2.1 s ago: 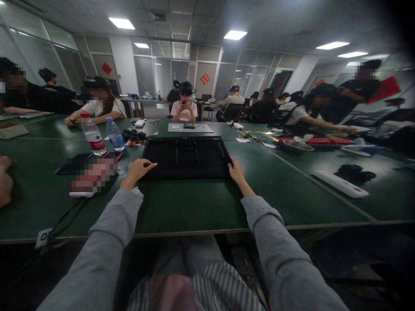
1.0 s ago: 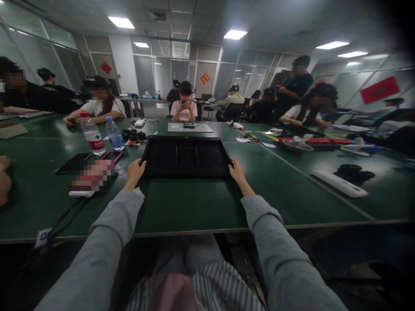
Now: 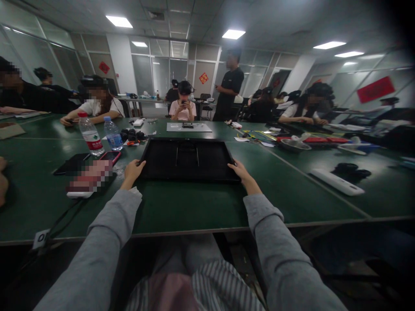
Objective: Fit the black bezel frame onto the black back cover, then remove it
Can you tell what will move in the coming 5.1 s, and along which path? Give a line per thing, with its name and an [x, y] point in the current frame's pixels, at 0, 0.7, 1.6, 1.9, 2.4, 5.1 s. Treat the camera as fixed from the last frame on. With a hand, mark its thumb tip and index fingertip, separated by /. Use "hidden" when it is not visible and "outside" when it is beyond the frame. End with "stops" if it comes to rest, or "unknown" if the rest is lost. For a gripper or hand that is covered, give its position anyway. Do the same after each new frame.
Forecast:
black rectangular bezel frame: [187, 159] [236, 152] [245, 140] [250, 133] hidden [188, 160]
black plastic back cover: [187, 160] [236, 153] [275, 158] stops
left hand: [144, 162]/[141, 162] [141, 160]/[140, 159] [141, 160]/[139, 159] [141, 159]/[135, 148] [147, 156]/[134, 149] [162, 172]/[156, 170]
right hand: [228, 164]/[228, 158] [257, 167]/[268, 165] unknown

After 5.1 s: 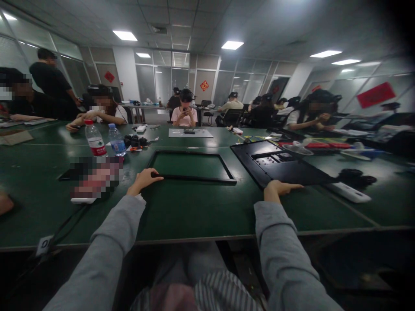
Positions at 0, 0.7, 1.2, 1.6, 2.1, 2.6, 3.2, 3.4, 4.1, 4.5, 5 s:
black rectangular bezel frame: [190, 166] [193, 146] [197, 146] [193, 154] [191, 161] [191, 161] [188, 164] [188, 166] stops
black plastic back cover: [276, 163] [245, 157] [193, 161] [193, 161] [193, 161] [191, 162] [188, 165] [188, 167] stops
left hand: [164, 178]/[158, 176] [161, 167]/[155, 167] [162, 169]/[156, 167] [163, 173]/[158, 170] [164, 177]/[160, 173] [155, 166]/[150, 162] [147, 166]/[145, 167] [146, 165]/[144, 168] [150, 165]/[148, 168] stops
right hand: [262, 169]/[275, 160] [252, 173]/[270, 167] unknown

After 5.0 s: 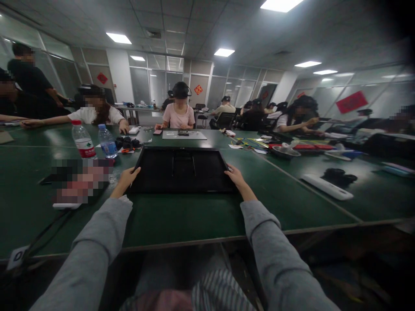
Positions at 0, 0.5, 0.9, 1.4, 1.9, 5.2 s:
black rectangular bezel frame: [183, 169] [214, 162] [256, 161] [260, 159] [265, 158] [182, 166]
black plastic back cover: [183, 170] [214, 162] [256, 162] [259, 163] [263, 165] [263, 165]
left hand: [140, 168]/[140, 170] [135, 166]/[136, 167] [135, 167]/[136, 167] [136, 167]/[137, 168] [137, 167]/[138, 167] [157, 180]/[153, 178]
right hand: [224, 172]/[224, 164] [243, 171]/[249, 164] [268, 182]/[286, 183] unknown

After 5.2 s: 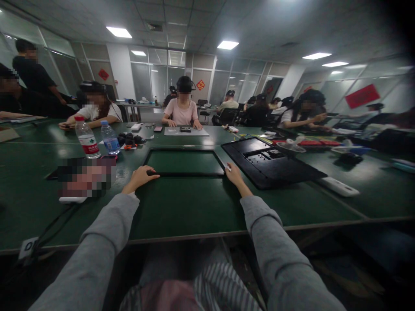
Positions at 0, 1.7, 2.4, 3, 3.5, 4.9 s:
black rectangular bezel frame: [184, 162] [189, 140] [189, 151] [187, 159] [187, 157] [190, 164]
black plastic back cover: [267, 162] hidden [188, 160] [188, 160] [188, 160] [190, 165]
left hand: [159, 176]/[155, 174] [156, 164]/[151, 163] [160, 171]/[155, 169] [157, 169]/[154, 170] [144, 165]/[143, 163] [146, 166]/[143, 168]

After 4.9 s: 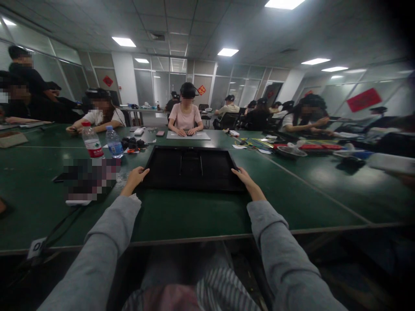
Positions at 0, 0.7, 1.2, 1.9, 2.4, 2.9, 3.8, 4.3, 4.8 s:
black rectangular bezel frame: [191, 168] [230, 161] [236, 156] [245, 145] [199, 153] [186, 165] [188, 169] [191, 168] [192, 168]
black plastic back cover: [191, 168] [230, 162] [243, 163] [266, 164] stops
left hand: [149, 169]/[146, 171] [142, 164]/[138, 162] [141, 166]/[138, 164] [143, 165]/[139, 163] [148, 163]/[140, 159] [144, 169]/[143, 168] [151, 171]/[147, 173] [162, 173]/[155, 166] [165, 178]/[160, 177]
right hand: [232, 169]/[232, 167] [256, 173]/[265, 167] unknown

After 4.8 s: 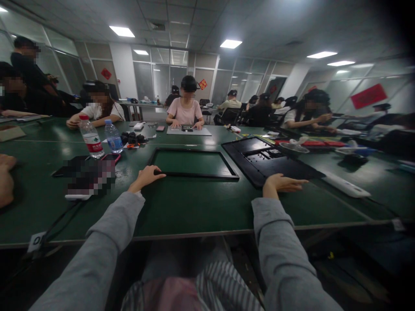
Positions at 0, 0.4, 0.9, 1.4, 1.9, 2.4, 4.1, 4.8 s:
black rectangular bezel frame: [193, 163] [193, 153] [193, 142] [195, 149] [198, 154] [197, 158] [193, 159] [194, 157]
black plastic back cover: [268, 161] [262, 158] [220, 156] [199, 156] [198, 158] [197, 159] [194, 161] [194, 161]
left hand: [165, 174]/[160, 172] [163, 170]/[160, 169] [160, 165]/[156, 163] [163, 168]/[159, 165] [166, 170]/[163, 167] [163, 164]/[157, 158] [152, 165]/[150, 165] [152, 163]/[150, 165]
right hand: [281, 177]/[306, 182] [269, 172]/[290, 175] [243, 166]/[250, 156] [248, 155]/[242, 158] [239, 165]/[238, 158] [239, 173]/[239, 164] unknown

